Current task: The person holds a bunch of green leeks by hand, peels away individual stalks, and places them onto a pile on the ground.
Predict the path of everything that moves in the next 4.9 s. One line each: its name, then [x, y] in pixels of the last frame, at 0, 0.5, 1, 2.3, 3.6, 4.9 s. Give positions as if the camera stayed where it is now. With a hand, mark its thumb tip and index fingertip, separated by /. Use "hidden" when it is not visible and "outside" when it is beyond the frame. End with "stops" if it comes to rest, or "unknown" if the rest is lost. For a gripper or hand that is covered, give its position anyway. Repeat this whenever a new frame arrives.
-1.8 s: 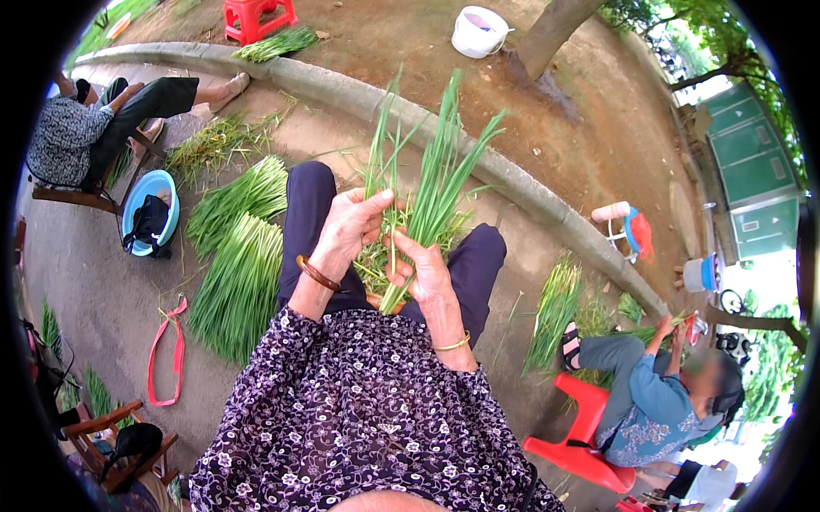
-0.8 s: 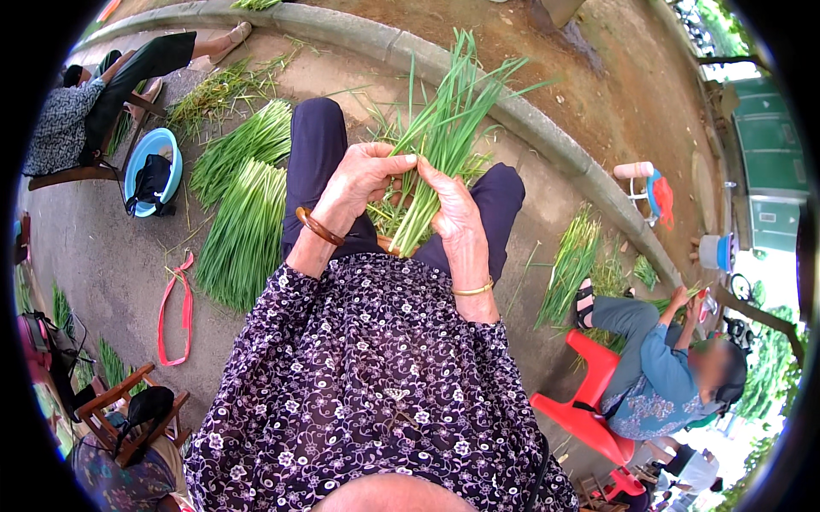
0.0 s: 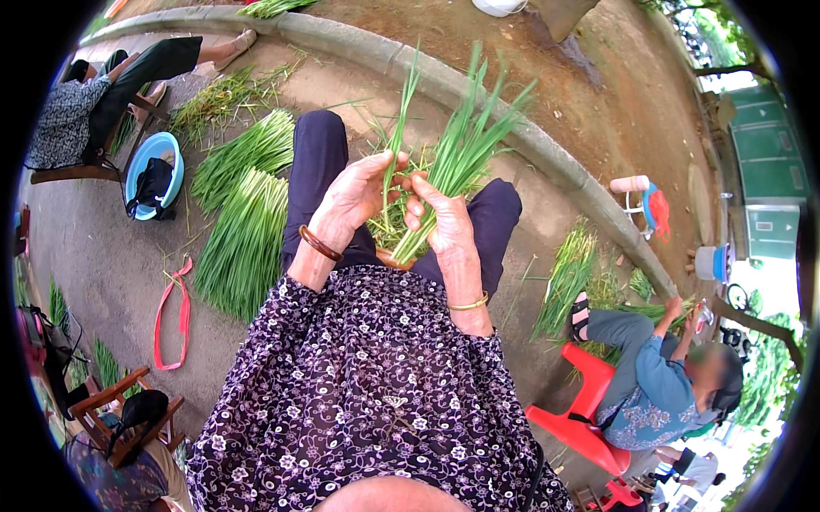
bunch of green leeks: [452, 164] [455, 150] [460, 169] [452, 172] [448, 212] [474, 174]
left hand: [384, 152]/[403, 159] [401, 164]/[413, 167] [417, 194]/[414, 195] [415, 216]/[416, 193] [401, 248]/[396, 263] [442, 237]/[443, 248]
right hand: [420, 178]/[418, 176] [410, 185]/[411, 181] [429, 175]/[428, 174] [429, 173]/[420, 176] [532, 151]/[525, 151] [459, 180]/[437, 165]

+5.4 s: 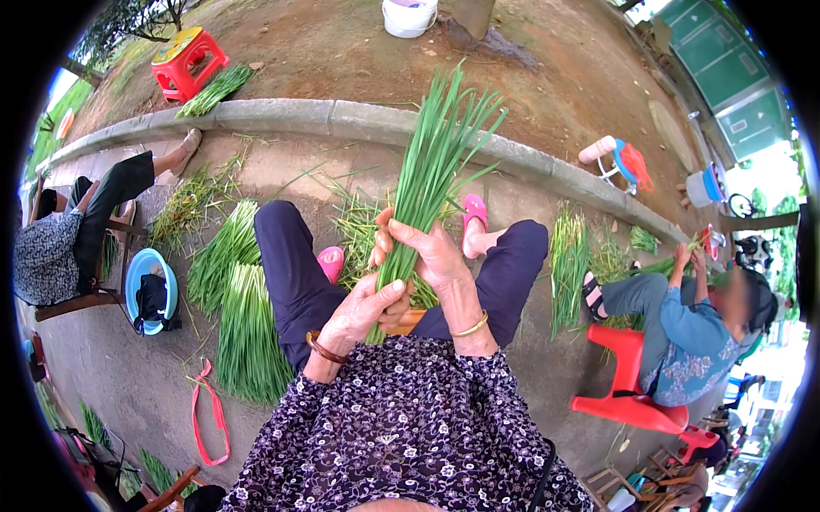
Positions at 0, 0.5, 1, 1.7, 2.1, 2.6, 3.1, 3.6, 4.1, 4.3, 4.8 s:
bunch of green leeks: [418, 205] [386, 216] [319, 187] [411, 232] [389, 235] [390, 244] [392, 229] [338, 225] [320, 222] [320, 221] [334, 237]
left hand: [399, 283]/[412, 291] [381, 245]/[400, 254] [349, 193]/[360, 191] [371, 302]/[368, 303] [345, 321]/[340, 319] [363, 317]/[356, 320] [359, 294]/[351, 302] [306, 259]/[313, 275] [291, 258]/[302, 274] [292, 259]/[302, 274] [294, 277]/[296, 288]
right hand: [395, 221]/[383, 220] [430, 191]/[372, 195] [431, 211]/[382, 210] [425, 204]/[397, 191] [389, 204]/[367, 216] [388, 211]/[366, 227] [397, 192]/[368, 213] [434, 170]/[397, 155] [536, 201]/[525, 182] [523, 205]/[510, 188] [511, 205]/[484, 185]

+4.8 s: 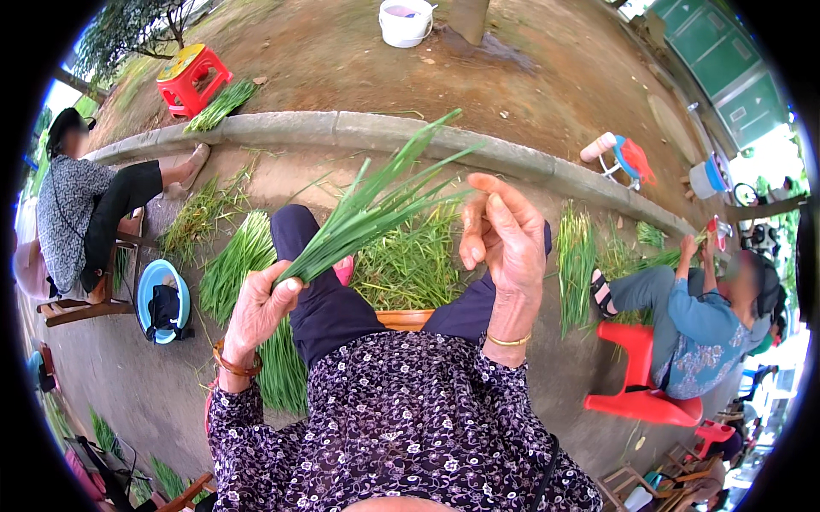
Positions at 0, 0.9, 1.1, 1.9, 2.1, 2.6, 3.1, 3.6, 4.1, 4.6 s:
bunch of green leeks: [337, 238] [347, 250] [350, 250] [351, 249] [351, 259] [335, 255] [317, 244] [338, 263] [345, 271] [343, 272]
left hand: [299, 277]/[303, 289] [306, 292]/[301, 276] [306, 292]/[300, 276] [306, 291]/[300, 276] [309, 299]/[308, 290] [287, 300]/[303, 311] [273, 291]/[291, 306] [287, 306]/[305, 321] [294, 312]/[309, 323] [293, 313]/[310, 325]
right hand: [503, 198]/[476, 181] [501, 198]/[488, 175] [502, 201]/[489, 175] [488, 199]/[481, 185] [479, 192]/[477, 181] [514, 166]/[510, 160] [511, 168]/[504, 156] [457, 168]/[446, 142] [484, 181]/[468, 153] [465, 182]/[457, 168]

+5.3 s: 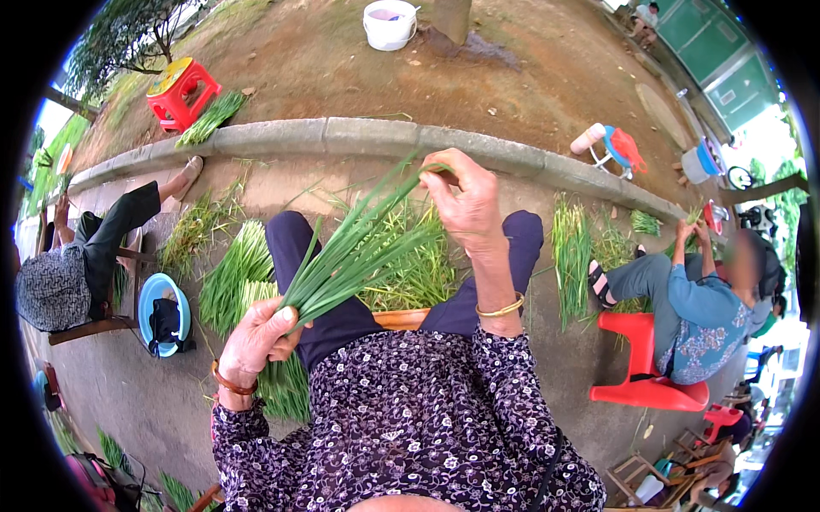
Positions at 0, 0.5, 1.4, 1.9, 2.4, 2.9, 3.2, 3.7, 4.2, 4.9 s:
bunch of green leeks: [333, 269] [294, 248] [295, 244] [312, 247] [313, 246] [322, 255] [326, 237] [332, 244] [342, 254] [338, 255]
left hand: [290, 311]/[306, 328] [260, 293]/[279, 310] [263, 290]/[282, 307] [269, 292]/[286, 311] [270, 290]/[288, 311] [285, 293]/[301, 311] [292, 282]/[305, 299] [316, 271]/[327, 290] [329, 271]/[337, 293] [323, 270]/[339, 294]
right hand: [426, 175]/[432, 169] [461, 178]/[457, 169] [448, 190]/[441, 176] [460, 187]/[447, 163] [467, 180]/[454, 170] [496, 164]/[492, 159] [483, 175]/[484, 172] [405, 226]/[398, 211] [361, 235]/[356, 214] [355, 235]/[352, 233]

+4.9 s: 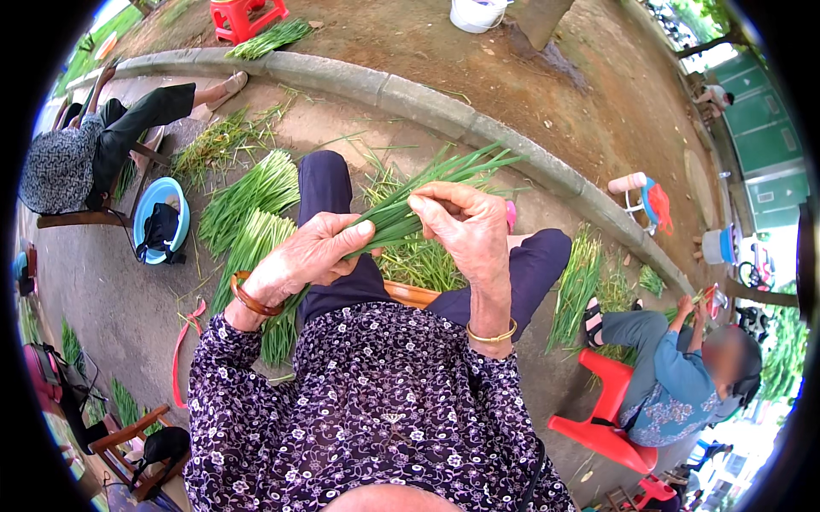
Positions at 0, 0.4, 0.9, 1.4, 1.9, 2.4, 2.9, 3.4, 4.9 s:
bunch of green leeks: [392, 215] [390, 213] [353, 183] [367, 175] [369, 186] [369, 192] [366, 199] [369, 220] [371, 231]
left hand: [374, 226]/[377, 255] [370, 233]/[370, 252] [315, 213]/[328, 236] [321, 225]/[319, 213] [310, 226]/[316, 194] [293, 230]/[311, 192] [293, 228]/[312, 189] [302, 231]/[329, 200] [300, 234]/[333, 205]
right hand: [418, 200]/[413, 197] [446, 179]/[448, 180] [538, 184]/[538, 186] [554, 189]/[545, 184] [567, 202]/[559, 193] unknown

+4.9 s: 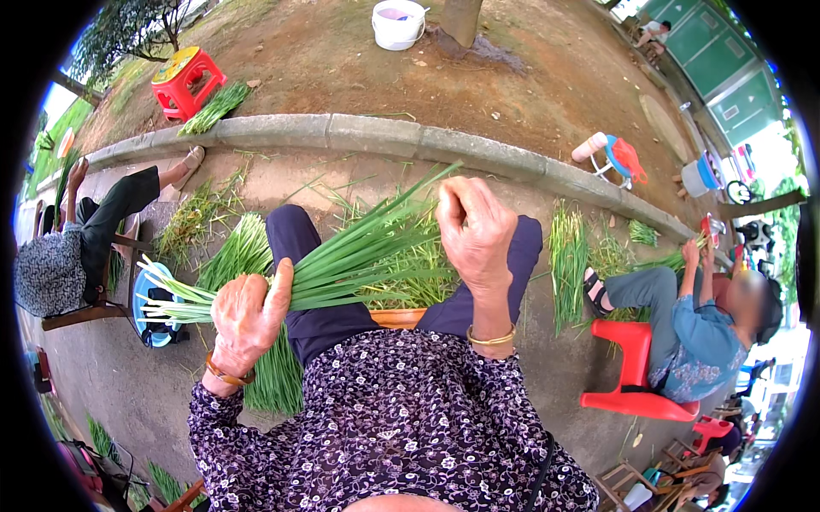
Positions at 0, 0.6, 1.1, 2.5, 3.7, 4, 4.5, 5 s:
bunch of green leeks: [327, 271] [315, 266] [318, 267] [312, 259] [314, 260] [316, 259] [333, 249] [322, 252]
left hand: [268, 289]/[286, 258] [249, 290]/[262, 261] [249, 291]/[265, 260] [247, 284]/[260, 252] [247, 282]/[261, 250] [250, 285]/[263, 253] [293, 296]/[294, 306] [285, 294]/[300, 308]
right hand: [451, 195]/[449, 190] [467, 179]/[459, 162] [470, 201]/[465, 170] [454, 192]/[449, 171] [480, 219]/[473, 190] [465, 193]/[461, 182] [506, 175]/[505, 174] [523, 176]/[519, 165]

